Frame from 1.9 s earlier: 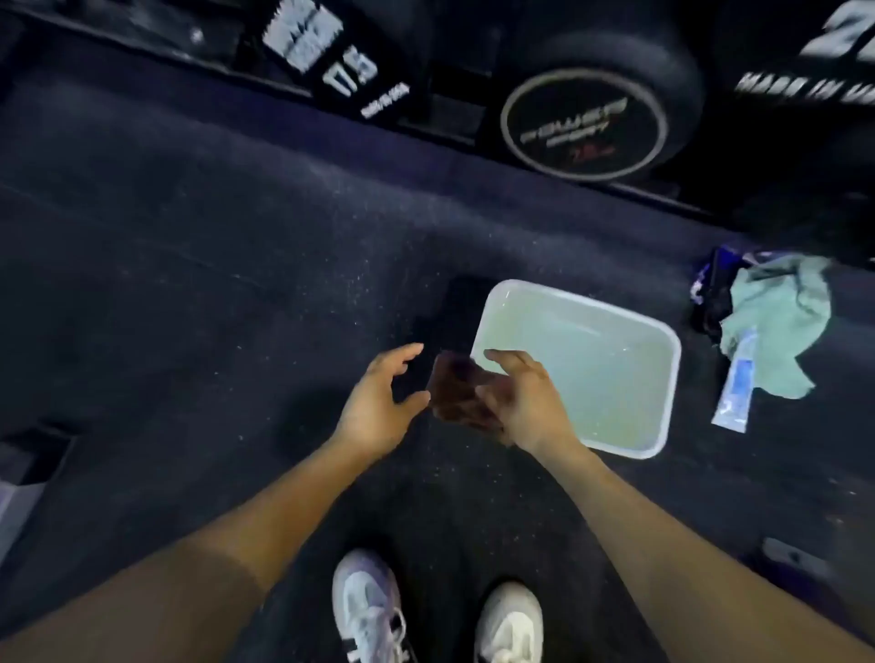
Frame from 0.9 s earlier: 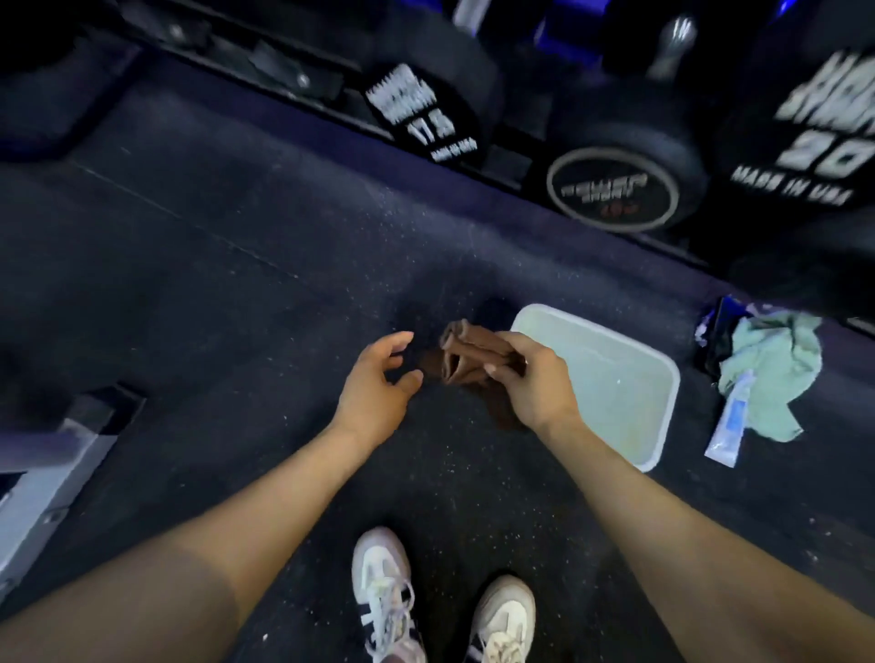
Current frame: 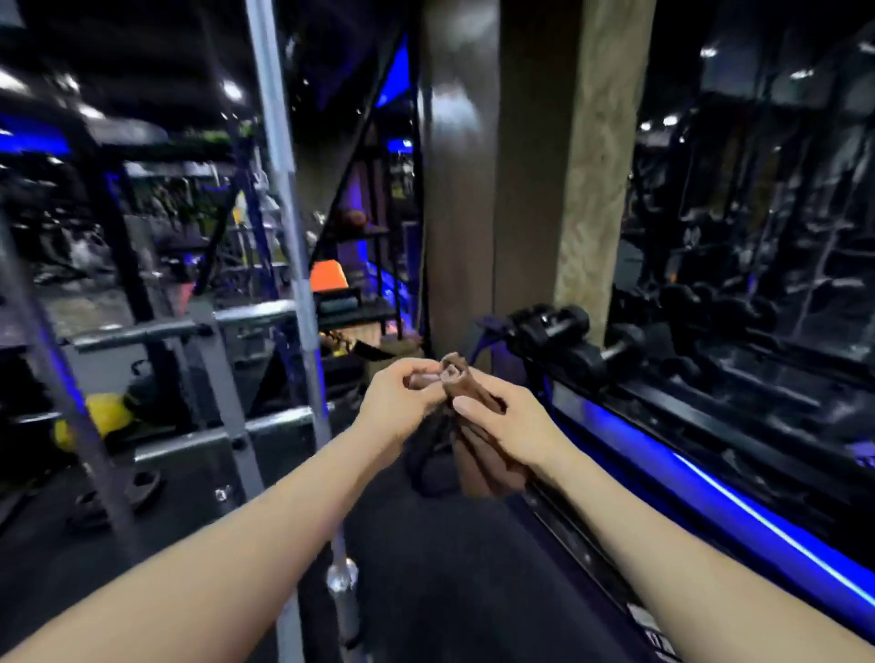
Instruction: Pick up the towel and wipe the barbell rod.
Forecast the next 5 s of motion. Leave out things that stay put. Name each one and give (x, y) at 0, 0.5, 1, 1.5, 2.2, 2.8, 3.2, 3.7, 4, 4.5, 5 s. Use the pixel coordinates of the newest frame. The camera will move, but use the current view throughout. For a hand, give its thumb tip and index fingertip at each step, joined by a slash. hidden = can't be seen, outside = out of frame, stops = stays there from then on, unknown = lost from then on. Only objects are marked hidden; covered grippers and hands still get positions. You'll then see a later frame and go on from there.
brown towel: (474, 435) (51, 207) outside outside outside outside outside outside outside outside outside
left hand: (450, 388)/(448, 374) (1, 128)/outside outside outside outside outside outside outside outside outside outside
right hand: (454, 404)/(448, 369) (13, 143)/outside outside outside outside outside outside outside outside outside outside

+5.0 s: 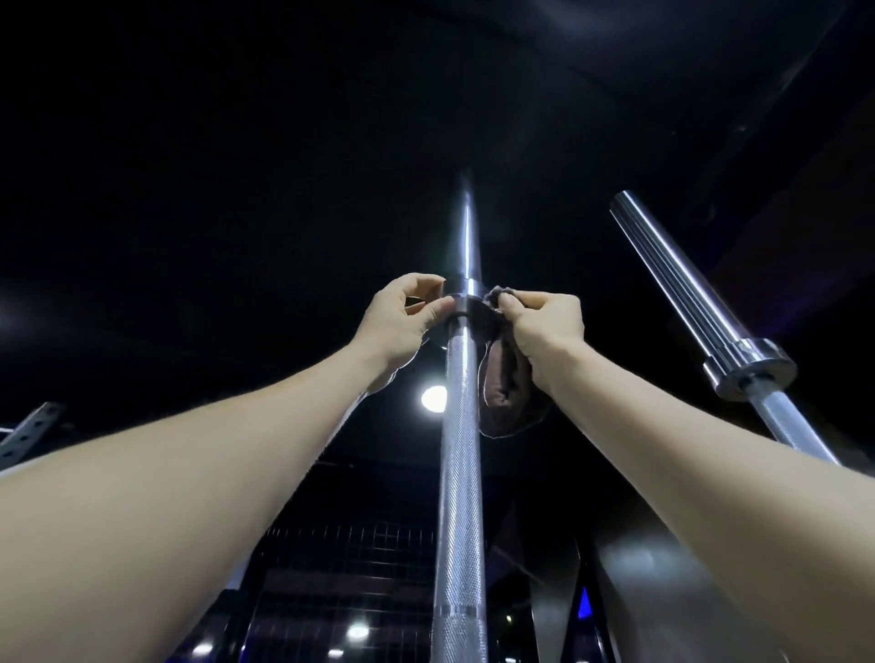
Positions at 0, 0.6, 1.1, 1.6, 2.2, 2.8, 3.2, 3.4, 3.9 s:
brown towel: (507, 366) (502, 373) (520, 392) (514, 365) (505, 358) (505, 371) (571, 340) (505, 370) (509, 364)
left hand: (455, 301)/(451, 290) (471, 299)/(457, 287) (478, 300)/(455, 292) (465, 313)/(449, 306) (471, 301)/(451, 297) (477, 302)/(453, 299) (469, 299)/(454, 298) (470, 302)/(453, 300) (481, 315)/(463, 293)
right hand: (496, 295)/(490, 294) (476, 264)/(471, 263) (471, 270)/(465, 270) (503, 292)/(503, 297) (491, 279)/(490, 281) (494, 269)/(490, 272) (461, 273)/(457, 270) (489, 269)/(482, 270) (507, 281)/(494, 290)

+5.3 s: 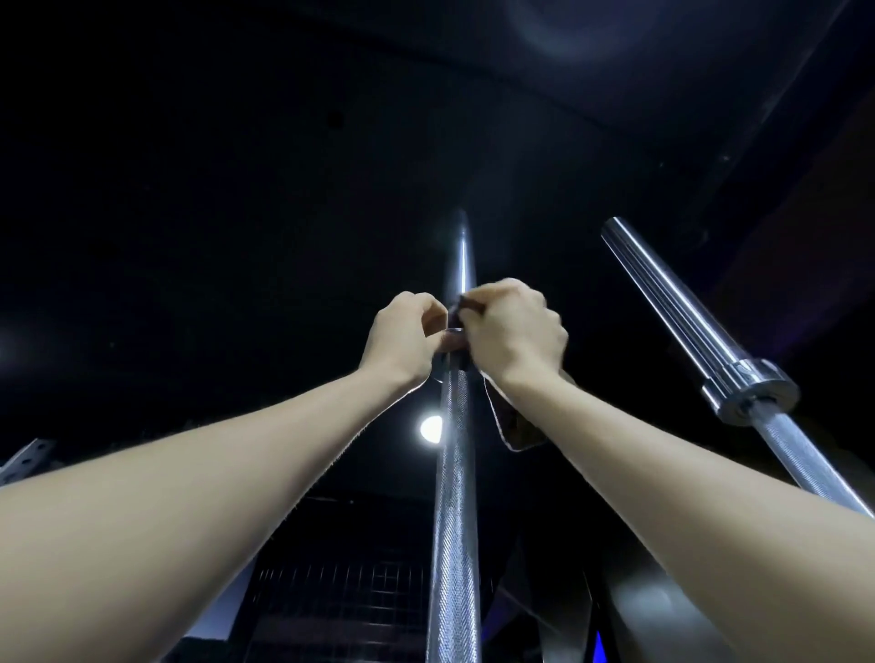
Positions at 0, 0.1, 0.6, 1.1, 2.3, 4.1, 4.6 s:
brown towel: (511, 414) (555, 362) (502, 402) (501, 394) (549, 413) (418, 410) (417, 416)
left hand: (455, 329)/(441, 320) (444, 324)/(437, 315) (450, 336)/(436, 308) (446, 321)/(446, 318) (426, 334)/(427, 317) (476, 591)/(470, 539) (472, 587)/(479, 533)
right hand: (466, 298)/(460, 298) (446, 295)/(443, 299) (495, 323)/(490, 335) (495, 316)/(486, 327) (498, 322)/(495, 324) (410, 422)/(400, 389) (401, 427)/(403, 411)

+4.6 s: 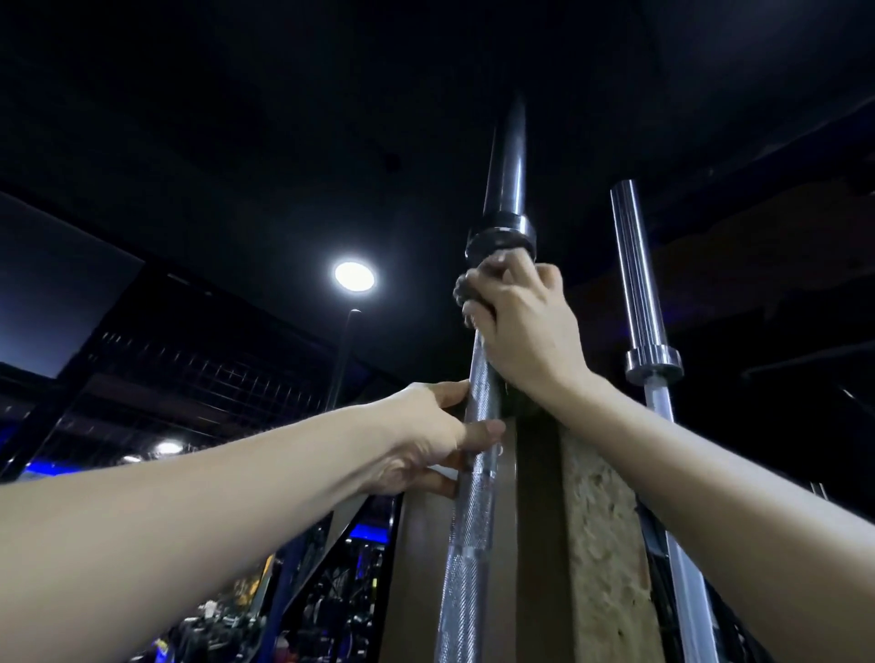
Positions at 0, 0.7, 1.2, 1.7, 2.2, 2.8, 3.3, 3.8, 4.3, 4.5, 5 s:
brown towel: (479, 290) (483, 270) (485, 266) (495, 260) (482, 263) (479, 299) (486, 310) (481, 301) (487, 292) (484, 373) (487, 392)
left hand: (506, 429)/(499, 395) (514, 431)/(498, 385) (507, 430)/(493, 387) (510, 428)/(491, 382) (510, 428)/(483, 377) (524, 434)/(488, 381) (499, 455)/(495, 400) (501, 452)/(484, 395) (506, 451)/(479, 394) (506, 449)/(481, 398) (493, 449)/(479, 407)
right hand: (466, 294)/(461, 278) (464, 264)/(468, 266) (479, 254)/(477, 249) (489, 253)/(496, 249) (474, 257)/(473, 257) (460, 289)/(448, 283) (460, 305)/(453, 297) (463, 288)/(453, 295) (468, 283)/(456, 278) (465, 378)/(445, 362) (465, 389)/(444, 363)

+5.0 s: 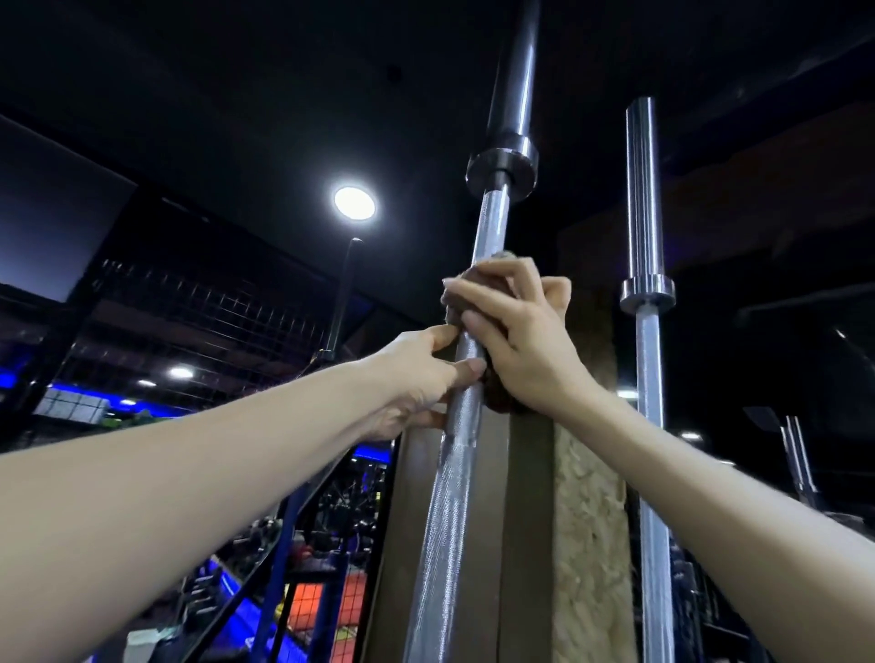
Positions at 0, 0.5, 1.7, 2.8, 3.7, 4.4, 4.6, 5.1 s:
brown towel: (485, 308) (483, 311) (488, 371) (482, 436) (472, 424) (450, 583) (477, 473) (463, 569)
left hand: (488, 359)/(477, 323) (497, 372)/(496, 341) (462, 454)/(468, 405) (462, 604)/(458, 493) (456, 592)/(442, 496) (453, 597)/(460, 545) (456, 597)/(452, 510) (427, 568)/(438, 542)
right hand: (464, 304)/(445, 281) (461, 317)/(441, 296) (456, 353)/(439, 320) (448, 392)/(436, 358) (449, 407)/(432, 378) (434, 556)/(410, 506) (452, 419)/(432, 392) (450, 513)/(426, 467)

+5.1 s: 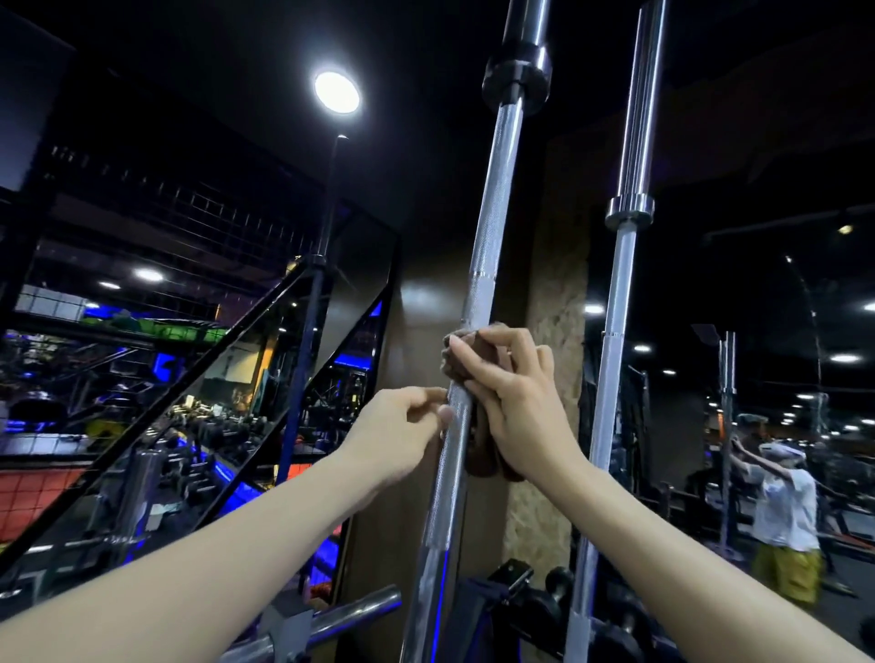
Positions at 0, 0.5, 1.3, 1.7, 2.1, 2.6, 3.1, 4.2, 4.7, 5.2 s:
brown towel: (479, 407) (497, 423) (508, 271) (484, 275) (475, 359) (481, 345) (467, 352) (434, 354) (434, 394) (450, 395)
left hand: (451, 409)/(456, 395) (481, 327)/(501, 352) (553, 269)/(489, 242) (509, 270)/(474, 249) (509, 301)/(463, 298) (507, 335)/(474, 292) (486, 338)/(455, 314) (469, 306)/(435, 284) (471, 332)/(440, 313) (475, 345)/(453, 331)
right hand: (472, 371)/(450, 342) (498, 355)/(514, 331) (528, 249)/(517, 274) (507, 254)/(512, 268) (484, 253)/(486, 264) (485, 250)/(488, 260) (470, 249)/(478, 260) (481, 270)/(459, 287) (490, 280)/(455, 294) (493, 291)/(453, 306)

